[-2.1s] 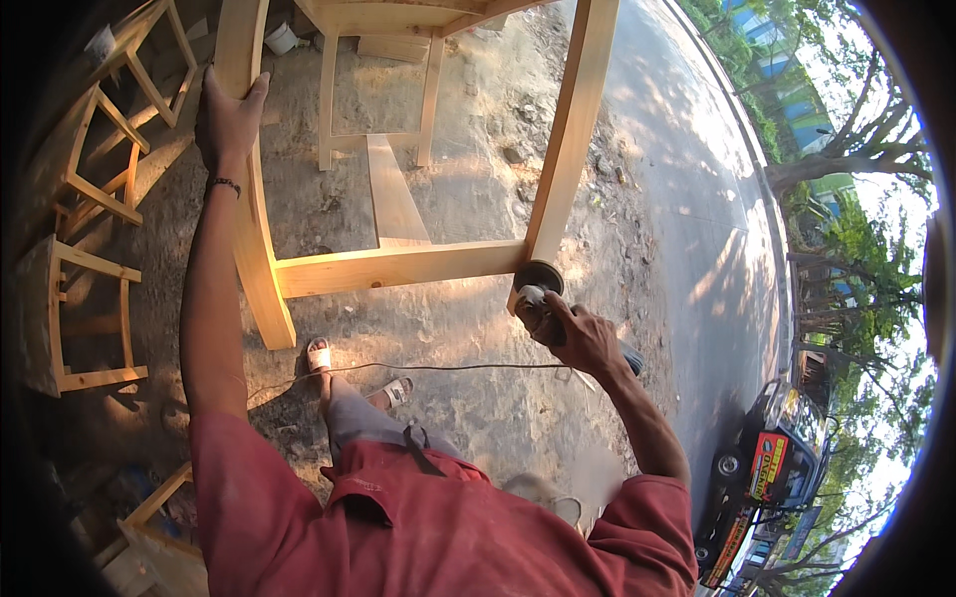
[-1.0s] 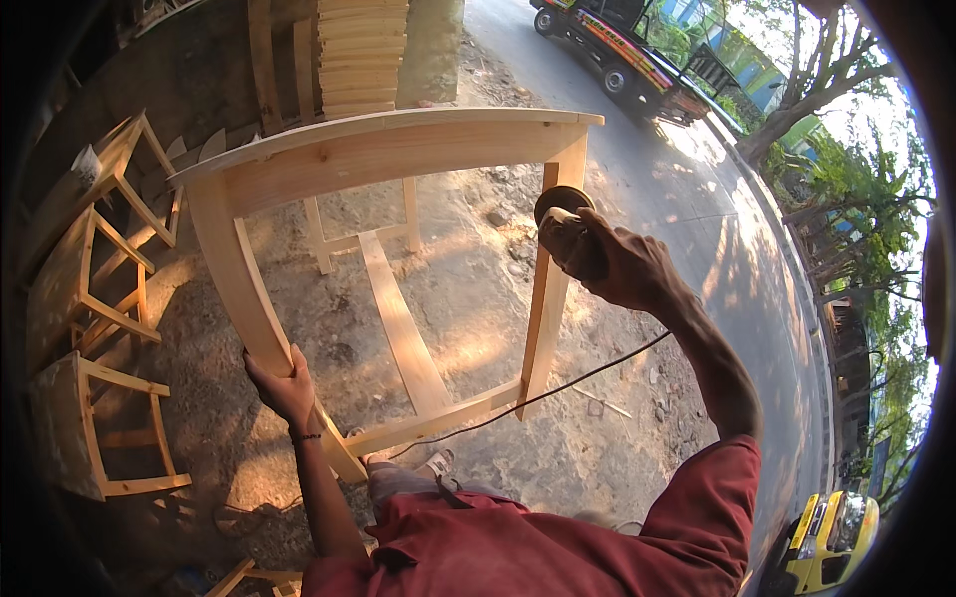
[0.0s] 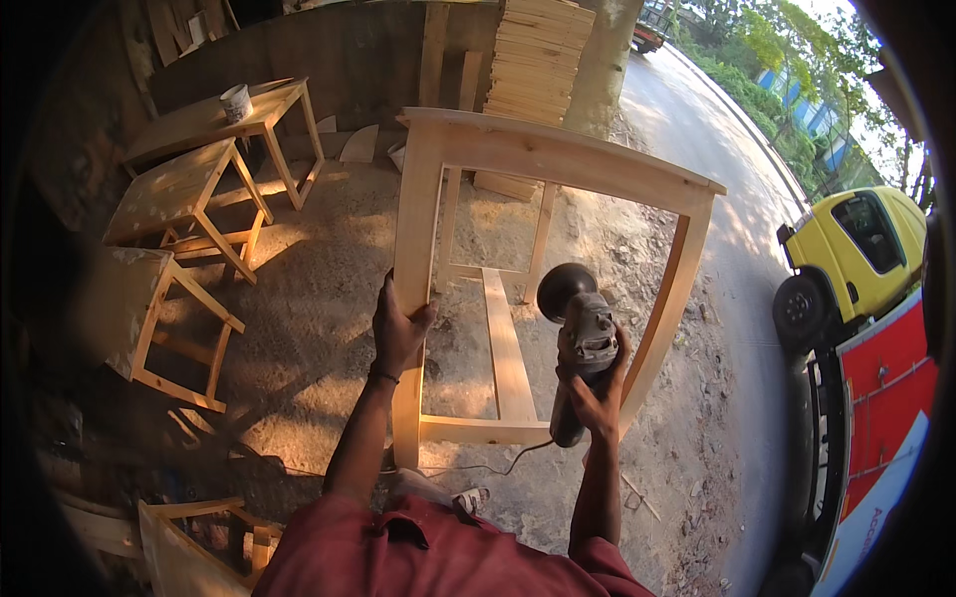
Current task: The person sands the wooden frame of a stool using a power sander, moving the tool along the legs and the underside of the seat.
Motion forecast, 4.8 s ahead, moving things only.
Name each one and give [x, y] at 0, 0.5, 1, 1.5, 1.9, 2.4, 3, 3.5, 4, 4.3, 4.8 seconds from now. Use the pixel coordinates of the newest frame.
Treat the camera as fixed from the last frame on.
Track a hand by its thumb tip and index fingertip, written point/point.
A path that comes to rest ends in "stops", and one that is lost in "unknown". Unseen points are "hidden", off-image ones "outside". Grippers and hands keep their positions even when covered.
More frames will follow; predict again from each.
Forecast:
handheld power disc sander: [583, 346] [494, 194] [536, 200] [654, 224] [661, 226] [537, 385] [460, 380] [552, 383] [609, 383] [602, 397] [530, 383]
unfinished pale wooden stool frame: [530, 276] [532, 253] [530, 251] [537, 243] [534, 242] [525, 247] [520, 236] [526, 236] stops
left hand: [433, 304]/[393, 270] [434, 283]/[397, 251] [428, 278]/[396, 248] [422, 264]/[388, 241] [422, 259]/[389, 238] [445, 209]/[410, 204] [455, 193]/[419, 188] [452, 179]/[416, 174] [446, 177]/[412, 172] [445, 176]/[411, 169] [448, 166]/[412, 161]
right hand: [564, 370]/[614, 324] [468, 220]/[523, 183] [513, 216]/[574, 189] [638, 220]/[682, 214] [646, 227]/[686, 216] [526, 398]/[569, 358] [438, 411]/[477, 380] [532, 392]/[582, 371] [600, 388]/[638, 373] [591, 400]/[629, 389] [513, 405]/[559, 381]

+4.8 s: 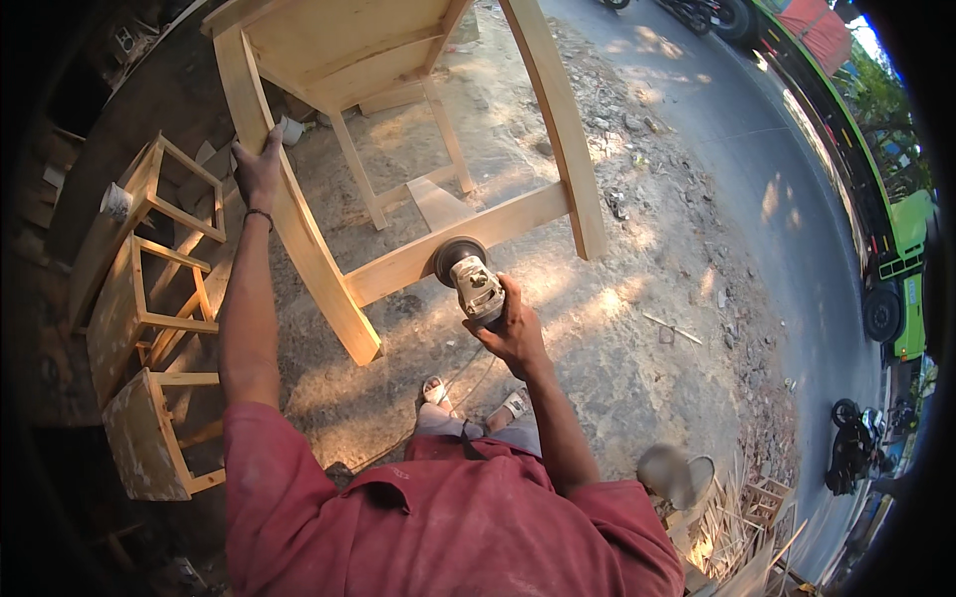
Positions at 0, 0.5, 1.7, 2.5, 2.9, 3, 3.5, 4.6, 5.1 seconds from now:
handheld power disc sander: [476, 288] [564, 251] [564, 262] [546, 266] [482, 288] [448, 296] [386, 299] [402, 307] [383, 302]
unfinished pale wooden stool frame: [403, 146] [404, 145] [409, 145] [399, 141] [393, 146] [392, 144] [378, 138] stops
right hand: [472, 320]/[507, 270] [543, 259]/[584, 230] [544, 268]/[586, 240] [526, 277]/[569, 245] [468, 310]/[510, 264] [435, 325]/[477, 275] [380, 329]/[413, 277] [389, 339]/[428, 290] [373, 335]/[409, 285]

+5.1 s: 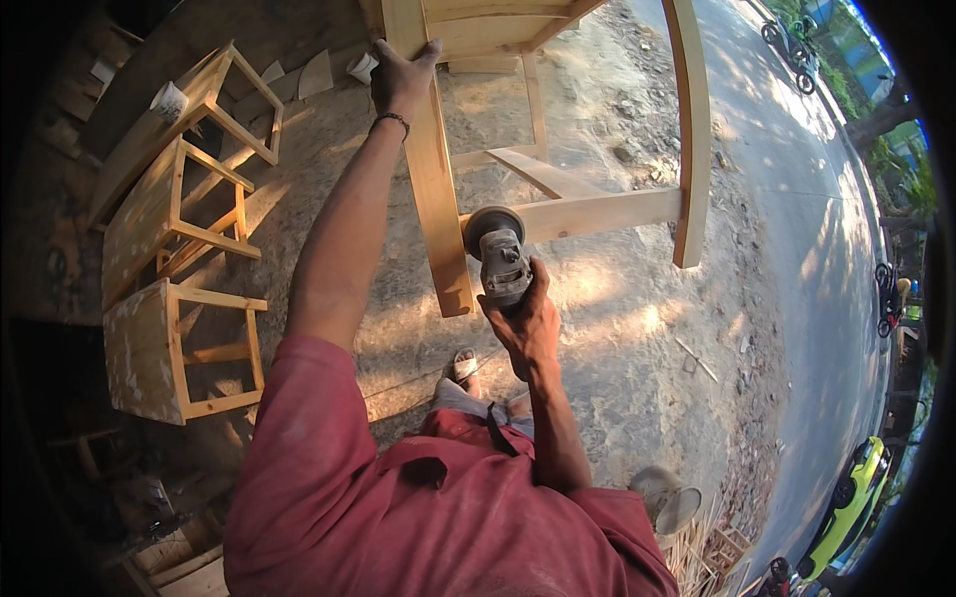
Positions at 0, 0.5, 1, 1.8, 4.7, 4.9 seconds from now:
handheld power disc sander: [503, 269] [602, 281] [525, 319] [611, 351] [530, 385] [525, 387]
unfinished pale wooden stool frame: [535, 104] [537, 115] [539, 153] [549, 177] [550, 242] [550, 242]
left hand: [440, 44]/[394, 52] [445, 61]/[396, 68] [458, 141]/[407, 140] [461, 215]/[400, 201] unknown
right hand: [484, 301]/[535, 258] [582, 293]/[631, 264] [515, 348]/[559, 297] [598, 362]/[634, 324] [519, 391]/[541, 351] [520, 403]/[541, 361]

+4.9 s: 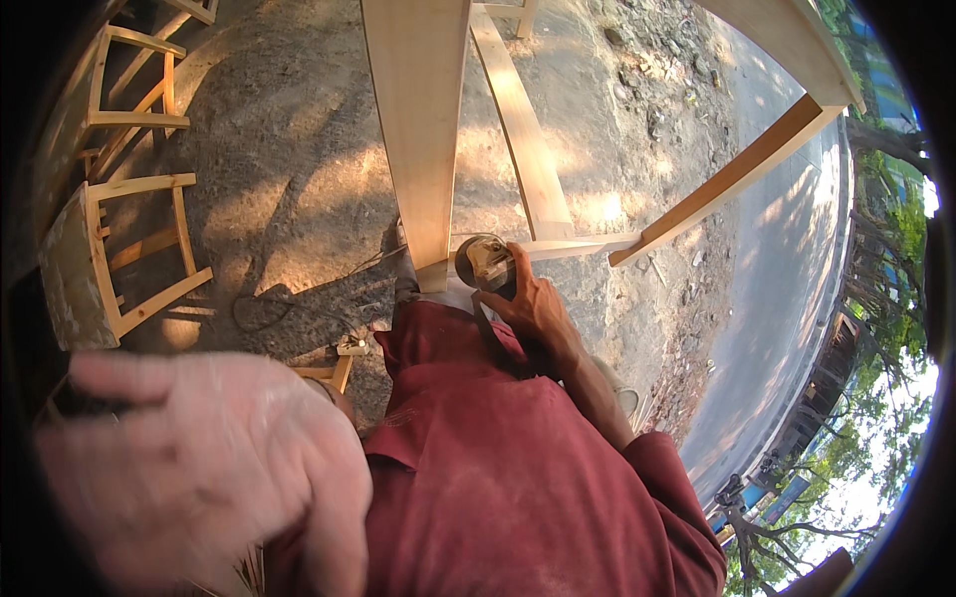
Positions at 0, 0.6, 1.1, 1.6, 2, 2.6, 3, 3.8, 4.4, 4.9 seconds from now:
handheld power disc sander: [493, 275] [517, 275] [620, 280] [637, 265] [639, 266] [568, 274] [634, 275] [584, 285] [640, 299] [628, 390]
right hand: [485, 295]/[514, 244] [504, 293]/[535, 245] [607, 271]/[639, 242] [625, 246]/[651, 236] [624, 248]/[651, 237] [558, 276]/[589, 241] [620, 266]/[651, 245] [569, 292]/[602, 256] [633, 290]/[662, 276] [645, 386]/[646, 376]

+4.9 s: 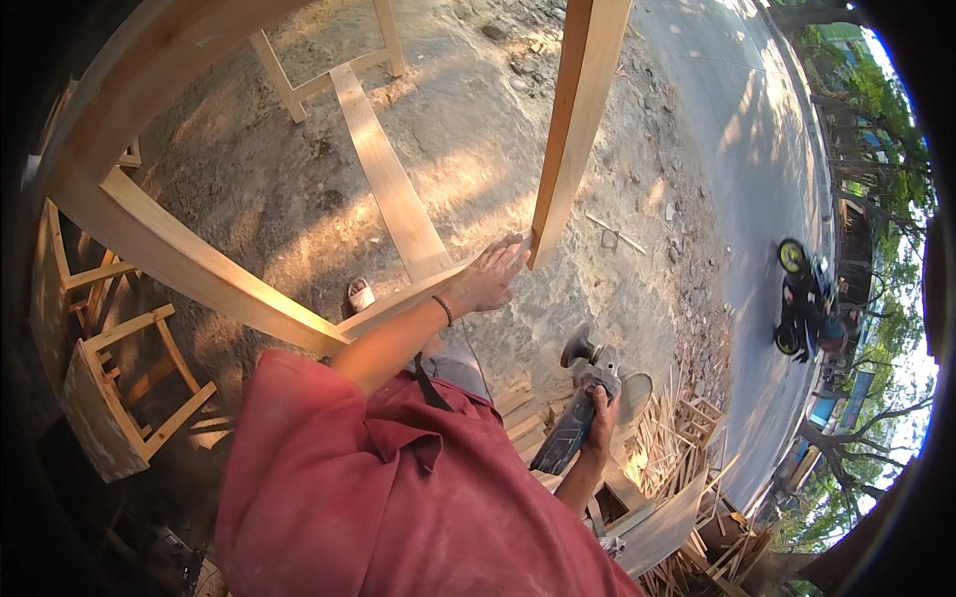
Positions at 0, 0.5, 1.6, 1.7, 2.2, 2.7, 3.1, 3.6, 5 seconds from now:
handheld power disc sander: [584, 396] [589, 390] [513, 271] [515, 268] [515, 268] [519, 273] [441, 300] [367, 327] [453, 344]
unfinished pale wooden stool frame: [366, 127] [366, 127] [366, 127] [366, 127] [366, 127] [366, 127] [366, 127] [366, 127] [348, 103]
left hand: [510, 293]/[525, 251] [465, 291]/[474, 256] [392, 340]/[374, 310] [393, 339]/[375, 309] [391, 341]/[379, 310] [389, 339]/[381, 307] [393, 377]/[381, 351] [218, 323]/[213, 305] [122, 109]/[139, 95]
right hand: [598, 387]/[605, 372] [621, 386]/[599, 367] [485, 266]/[519, 216] [487, 262]/[522, 213] [486, 258]/[523, 214] [493, 268]/[526, 222] [421, 306]/[441, 250] [360, 340]/[368, 283] [454, 361]/[460, 309]

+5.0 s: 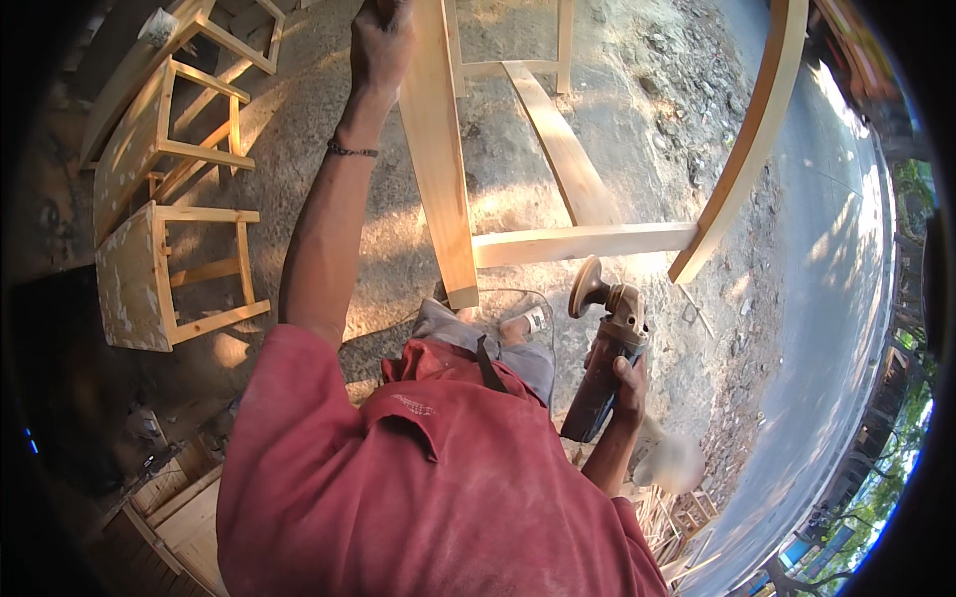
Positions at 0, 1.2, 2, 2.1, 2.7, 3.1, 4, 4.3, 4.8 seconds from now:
handheld power disc sander: [609, 346] [552, 251] [471, 83] [472, 88] [480, 183] [480, 222] [473, 275] [477, 286] [478, 310]
unfinished pale wooden stool frame: [568, 104] [567, 42] [598, 79] [597, 81] [580, 60] [582, 40] [577, 43] stops
left hand: outside outside [390, 73]/[403, 33] [385, 72]/[399, 33] [404, 32]/[404, 4] outside outside outside outside
right hand: [618, 359]/[616, 320] [562, 253]/[579, 211] [474, 39]/[549, 7] [476, 38]/[549, 9] [479, 163]/[531, 123] [481, 219]/[527, 179] [470, 273]/[512, 239] [474, 281]/[514, 248] [477, 309]/[511, 281]

